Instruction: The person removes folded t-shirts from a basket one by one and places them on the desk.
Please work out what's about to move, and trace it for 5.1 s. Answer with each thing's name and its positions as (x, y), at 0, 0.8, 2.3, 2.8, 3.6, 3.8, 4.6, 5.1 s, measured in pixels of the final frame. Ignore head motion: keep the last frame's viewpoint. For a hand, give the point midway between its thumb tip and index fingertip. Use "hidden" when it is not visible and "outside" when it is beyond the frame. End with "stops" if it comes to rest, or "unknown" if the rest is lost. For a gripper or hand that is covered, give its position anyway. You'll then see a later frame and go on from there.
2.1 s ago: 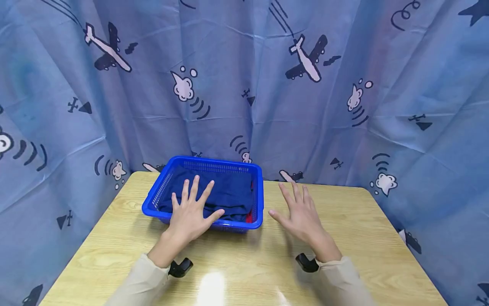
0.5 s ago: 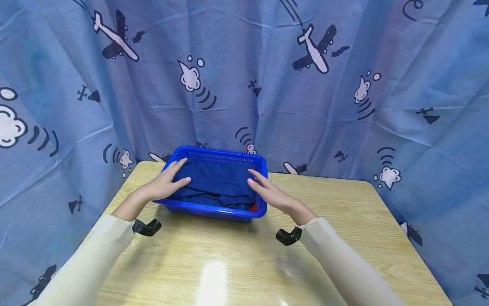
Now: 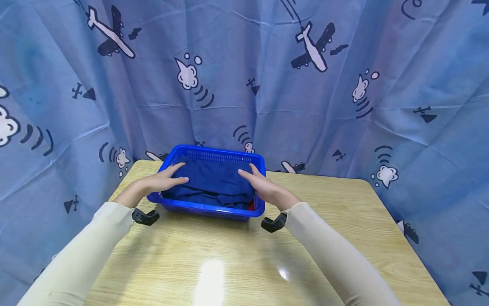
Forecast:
navy blue folded t-shirt: (212, 182) (212, 182) (207, 181) (208, 181) (211, 180) (212, 176) (218, 172) (224, 168)
left hand: (196, 170) (194, 169) (198, 174) (203, 177) (202, 172) (203, 168) (202, 165) unknown
right hand: (253, 167) (254, 169) (240, 175) (238, 177) (243, 172) (245, 166) (255, 162) (261, 158)

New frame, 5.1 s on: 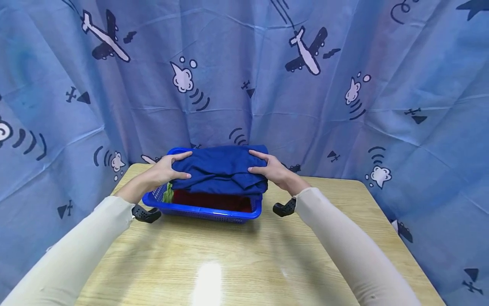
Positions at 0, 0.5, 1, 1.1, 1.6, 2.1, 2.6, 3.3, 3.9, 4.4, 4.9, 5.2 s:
navy blue folded t-shirt: (219, 170) (230, 169) (245, 167) (248, 168) (261, 169) (274, 171) (288, 175) (304, 183) (309, 191) (310, 199) (305, 200) (304, 199)
right hand: (257, 160) (267, 157) (279, 158) unknown

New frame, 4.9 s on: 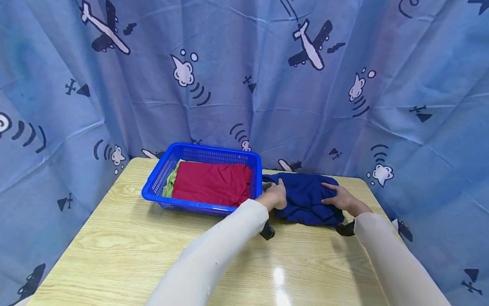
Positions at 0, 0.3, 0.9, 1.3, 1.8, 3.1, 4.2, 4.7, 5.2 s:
left hand: (290, 189) (289, 188) (293, 187) (295, 179) (281, 179) (211, 166) (195, 177) (195, 176) (199, 174)
right hand: (330, 193) (329, 191) (331, 187) (328, 177) (307, 172) (251, 173) (244, 176) (247, 172) (242, 169)

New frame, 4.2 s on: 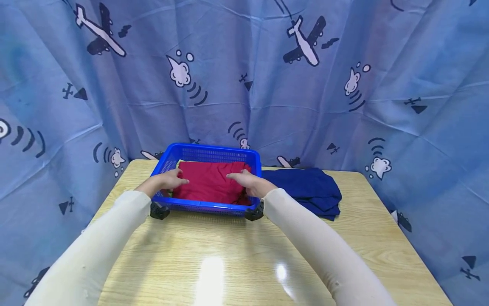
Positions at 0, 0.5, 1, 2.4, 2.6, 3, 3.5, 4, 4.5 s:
left hand: (194, 177) (195, 175) (198, 174) (202, 177) (201, 174) (200, 168) (200, 163) (203, 178) (205, 178)
right hand: (243, 174) (246, 170) (240, 167) (236, 180) (236, 177) (240, 170) (241, 163) (241, 168) (241, 171)

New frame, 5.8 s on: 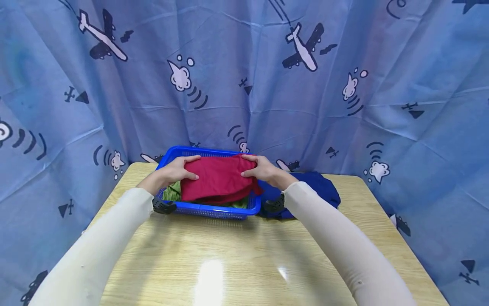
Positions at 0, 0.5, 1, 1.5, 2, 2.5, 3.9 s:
red folded t-shirt: (219, 178) (226, 169) (238, 168) (254, 168) (276, 167) (297, 172) (344, 196)
left hand: (209, 167) (213, 157) (223, 157) (238, 156) (257, 156) (278, 159) (322, 181)
right hand: (249, 164) (259, 156) (272, 154) (288, 154) (310, 154) (331, 158) (376, 183)

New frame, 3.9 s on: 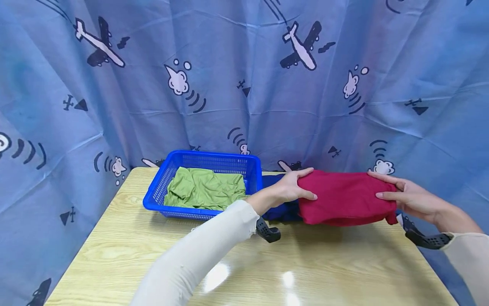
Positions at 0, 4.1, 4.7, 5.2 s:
red folded t-shirt: (346, 197) (370, 245) (360, 245) (360, 245)
left hand: (323, 183) (337, 234) (324, 227) (305, 214)
right hand: (379, 183) (404, 222) (359, 211) (337, 207)

